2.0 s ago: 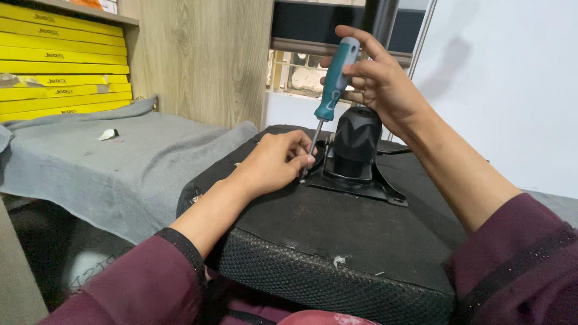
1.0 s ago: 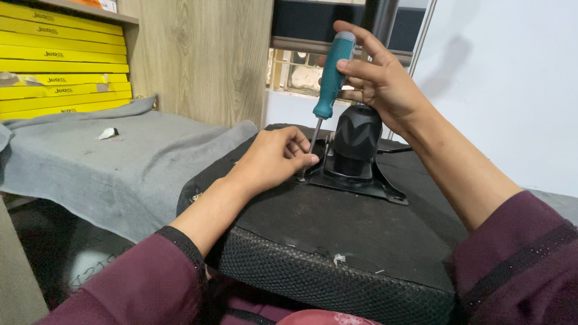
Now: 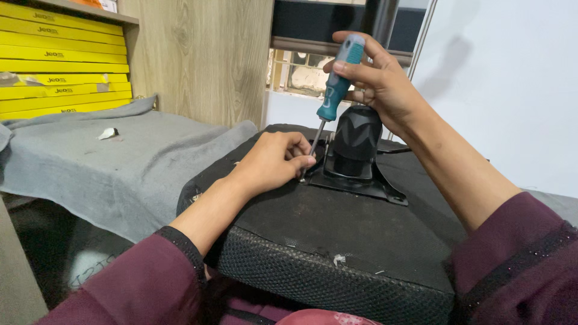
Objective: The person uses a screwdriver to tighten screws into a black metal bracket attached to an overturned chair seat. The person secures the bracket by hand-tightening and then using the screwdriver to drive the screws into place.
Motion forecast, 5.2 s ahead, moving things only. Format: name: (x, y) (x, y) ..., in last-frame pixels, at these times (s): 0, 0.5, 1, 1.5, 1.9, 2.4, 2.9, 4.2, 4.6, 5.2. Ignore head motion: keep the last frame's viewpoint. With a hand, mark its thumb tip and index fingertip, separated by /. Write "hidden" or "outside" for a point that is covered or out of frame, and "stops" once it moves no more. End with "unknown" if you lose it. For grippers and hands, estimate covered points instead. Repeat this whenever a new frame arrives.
left hand: (312, 161)/(306, 159) (316, 162)/(303, 161) (316, 165)/(305, 157) (311, 158)/(309, 150) (313, 156)/(308, 155) (312, 155)/(306, 154) (314, 150)/(311, 151) (313, 154)/(306, 154) stops
right hand: (337, 68)/(335, 38) (336, 70)/(333, 48) (341, 71)/(340, 31) (343, 71)/(339, 33) (341, 72)/(340, 27) (340, 71)/(339, 25) (338, 71)/(338, 26) (342, 66)/(340, 25) (338, 64)/(342, 31) (348, 56)/(343, 26)

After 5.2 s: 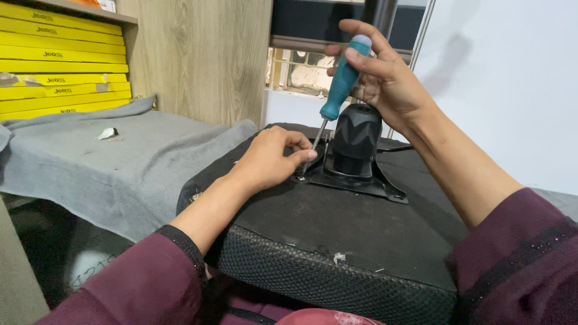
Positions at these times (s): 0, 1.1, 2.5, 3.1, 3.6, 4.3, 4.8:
right hand: (351, 56)/(345, 26) (344, 67)/(342, 38) (351, 63)/(340, 22) (346, 58)/(342, 26) (351, 59)/(344, 30) (353, 61)/(349, 27) (350, 67)/(354, 57)

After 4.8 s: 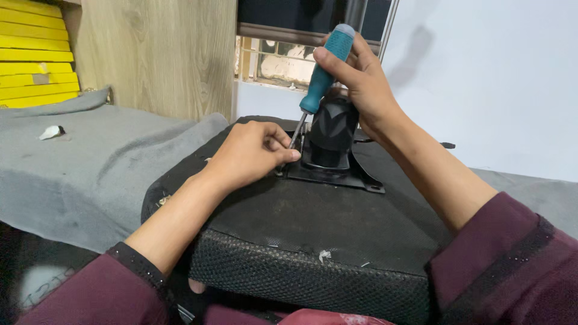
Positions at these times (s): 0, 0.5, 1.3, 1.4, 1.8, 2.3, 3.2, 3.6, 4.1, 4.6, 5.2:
teal and grey screwdriver: (314, 93) (308, 87) (306, 92) (304, 89) stops
right hand: (320, 56)/(325, 46) (326, 64)/(329, 19) (328, 36)/(318, 19) (329, 37)/(323, 13) (317, 37)/(322, 18) (326, 39)/(320, 17) (324, 32)/(313, 13) (314, 36)/(316, 19) (318, 37)/(309, 16) (316, 34)/(311, 19) (315, 34)/(308, 13)

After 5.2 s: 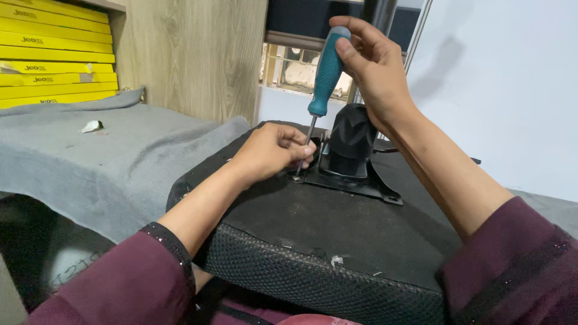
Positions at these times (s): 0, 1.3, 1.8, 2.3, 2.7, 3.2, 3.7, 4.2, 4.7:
left hand: (311, 150)/(309, 152) (312, 157)/(295, 158) (314, 159)/(293, 157) (311, 153)/(296, 151) (308, 145)/(301, 143) (312, 148)/(296, 144) (308, 142)/(305, 144) (312, 148)/(298, 144) (309, 140)/(310, 140)
right hand: (337, 43)/(331, 22) (336, 48)/(329, 23) (334, 50)/(333, 21) (337, 44)/(337, 18) (341, 32)/(330, 15) (331, 52)/(341, 17) (325, 53)/(329, 24) (319, 60)/(330, 24) (330, 59)/(334, 13)

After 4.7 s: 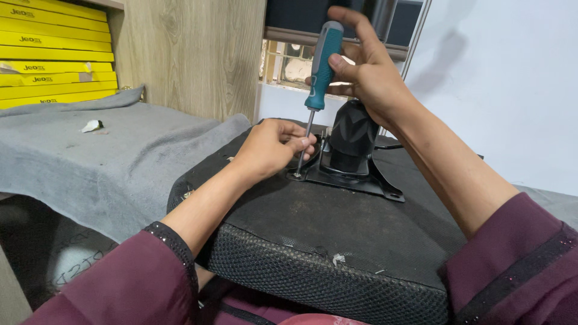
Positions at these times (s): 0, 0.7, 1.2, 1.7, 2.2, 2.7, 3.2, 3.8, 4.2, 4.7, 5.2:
left hand: (310, 141)/(311, 141) (309, 148)/(300, 146) (309, 144)/(303, 147) (310, 143)/(313, 139) (315, 154)/(297, 152) (313, 143)/(308, 147) (307, 141)/(314, 135) (308, 139)/(315, 134) (310, 142)/(304, 137) stops
right hand: (329, 59)/(332, 13) (324, 57)/(330, 21) (319, 59)/(318, 44) (317, 60)/(326, 41) (314, 71)/(335, 19) (312, 68)/(330, 13) (315, 70)/(333, 17) (310, 83)/(332, 11) (312, 85)/(335, 19) (314, 90)/(341, 22) (310, 91)/(333, 16)

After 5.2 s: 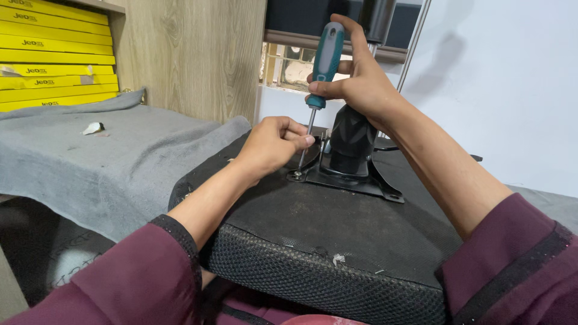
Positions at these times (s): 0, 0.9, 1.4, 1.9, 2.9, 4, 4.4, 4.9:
left hand: (312, 139)/(305, 138) (318, 140)/(311, 139) (309, 128)/(320, 124) (314, 134)/(310, 131) (317, 138)/(310, 139) (320, 141)/(306, 138) (316, 134)/(323, 133) (320, 143)/(305, 141)
right hand: (311, 90)/(335, 16) (312, 82)/(336, 14) (317, 78)/(340, 12) (316, 72)/(340, 12) (312, 76)/(337, 10) (319, 65)/(343, 9) (319, 68)/(340, 12) (311, 81)/(340, 7)

